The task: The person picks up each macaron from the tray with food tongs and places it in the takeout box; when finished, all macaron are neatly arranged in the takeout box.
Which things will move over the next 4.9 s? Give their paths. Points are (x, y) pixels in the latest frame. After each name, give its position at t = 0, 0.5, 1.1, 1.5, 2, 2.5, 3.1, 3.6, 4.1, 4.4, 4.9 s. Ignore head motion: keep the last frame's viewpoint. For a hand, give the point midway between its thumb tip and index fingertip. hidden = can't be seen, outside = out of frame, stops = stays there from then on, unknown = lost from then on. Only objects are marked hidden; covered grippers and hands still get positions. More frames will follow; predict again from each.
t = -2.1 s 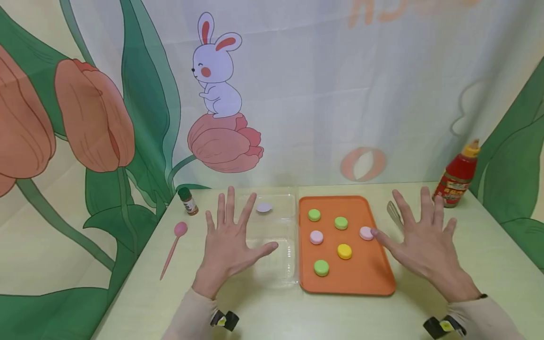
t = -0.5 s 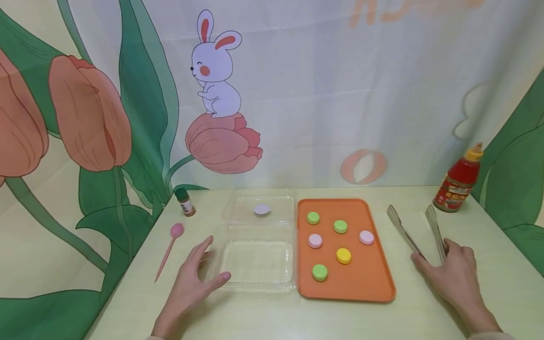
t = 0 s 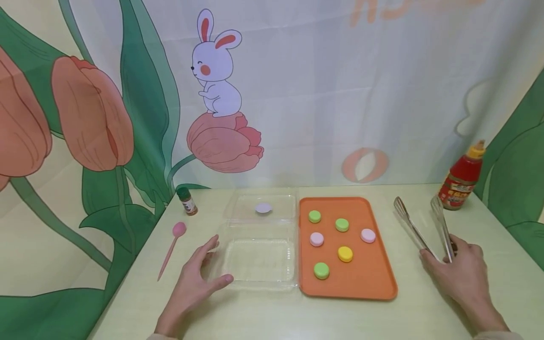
metal food tongs: (429, 233) (422, 227) (402, 243) (398, 248) (395, 249) (394, 249) (393, 250) (392, 244) (368, 226) (341, 219) (286, 224)
pink macaron: (368, 235) (368, 235) (368, 235) (368, 235) (368, 235) (368, 235) (368, 233) (366, 224) (342, 207) (312, 201) (261, 215)
right hand: (424, 236) (419, 231) (400, 250) (395, 256) (391, 258) (391, 258) (391, 261) (389, 252) (368, 237) (347, 233) (303, 236)

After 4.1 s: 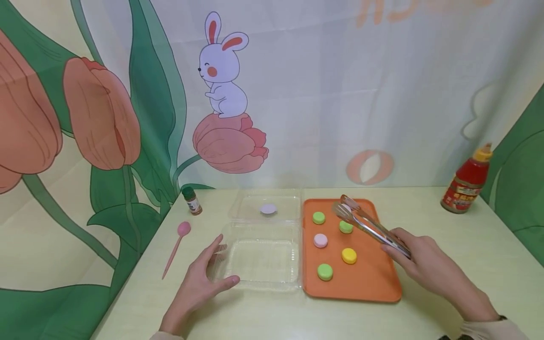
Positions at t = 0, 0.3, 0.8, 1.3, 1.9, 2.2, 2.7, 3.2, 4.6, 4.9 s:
metal food tongs: (373, 228) (345, 220) (291, 224) (270, 241) (267, 246) (267, 245) (268, 236) (288, 209) (380, 215) (381, 226)
pink macaron: (346, 209) (317, 202) (266, 216) (246, 238) (246, 247) stops
right hand: (372, 238) (351, 234) (307, 237) (285, 247) (279, 252) (280, 252) (283, 242) (302, 226) (382, 230) (383, 241)

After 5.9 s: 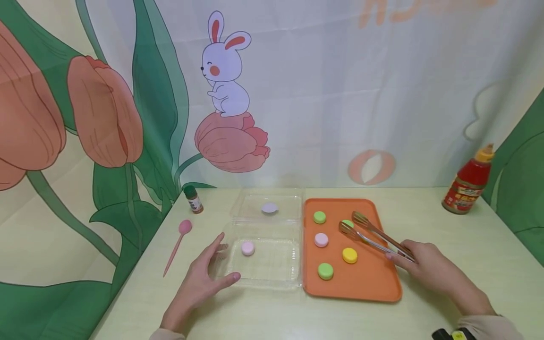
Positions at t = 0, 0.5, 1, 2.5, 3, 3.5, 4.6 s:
metal food tongs: (379, 239) (377, 240) (379, 238) (314, 220) (300, 234) (296, 238) (291, 245)
green macaron: (347, 226) (348, 225) (350, 221) (283, 206) (269, 225) (267, 233) (265, 244)
right hand: (381, 251) (379, 252) (381, 250) (327, 235) (313, 242) (309, 245) (303, 252)

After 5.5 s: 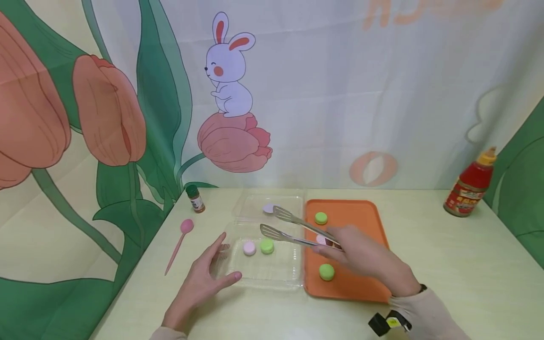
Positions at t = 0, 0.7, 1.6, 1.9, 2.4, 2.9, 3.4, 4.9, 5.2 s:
metal food tongs: (303, 232) (348, 217) (353, 246) (353, 247) (353, 247) (355, 243) (350, 234) (307, 245) (307, 245)
pink macaron: (322, 241) (322, 241) (322, 241) (322, 241) (324, 239) (325, 233) (317, 222) (283, 246) (283, 247)
right hand: (317, 244) (359, 236) (360, 254) (360, 254) (358, 253) (362, 251) (356, 245) (319, 249) (318, 250)

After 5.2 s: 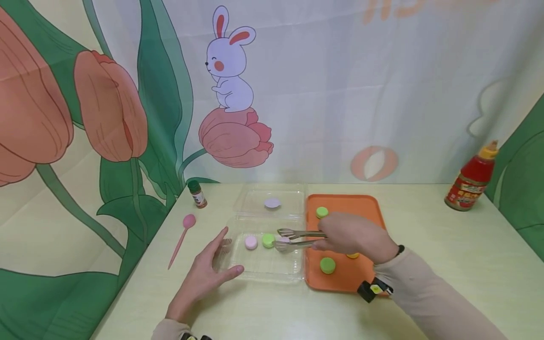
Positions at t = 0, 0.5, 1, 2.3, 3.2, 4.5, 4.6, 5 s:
metal food tongs: (308, 240) (308, 238) (306, 235) (349, 208) (345, 222) (345, 221) (345, 220) (350, 210)
green macaron: (322, 212) (322, 212) (322, 212) (322, 212) (322, 212) (323, 211) (323, 209) (326, 197)
right hand: (319, 244) (318, 244) (320, 242) (354, 223) (350, 234) (350, 233) (351, 232) (355, 225)

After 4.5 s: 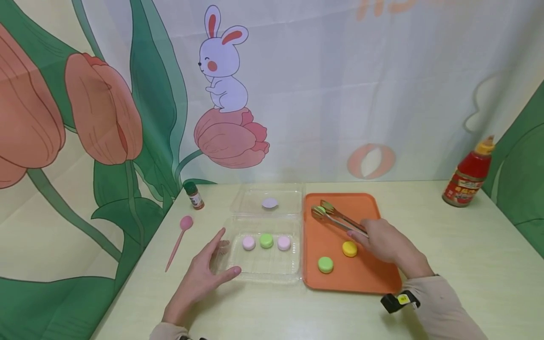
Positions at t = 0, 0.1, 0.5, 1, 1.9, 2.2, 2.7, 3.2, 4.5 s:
metal food tongs: (343, 220) (343, 219) (347, 208) (324, 212) (275, 259) (271, 263) (270, 264) (271, 258) (343, 211)
green macaron: (320, 211) (321, 209) (323, 196) (297, 199) (247, 256) (244, 261) (245, 264) stops
right hand: (348, 232) (349, 231) (352, 224) (333, 228) (293, 263) (290, 266) (286, 266) (288, 262) (349, 224)

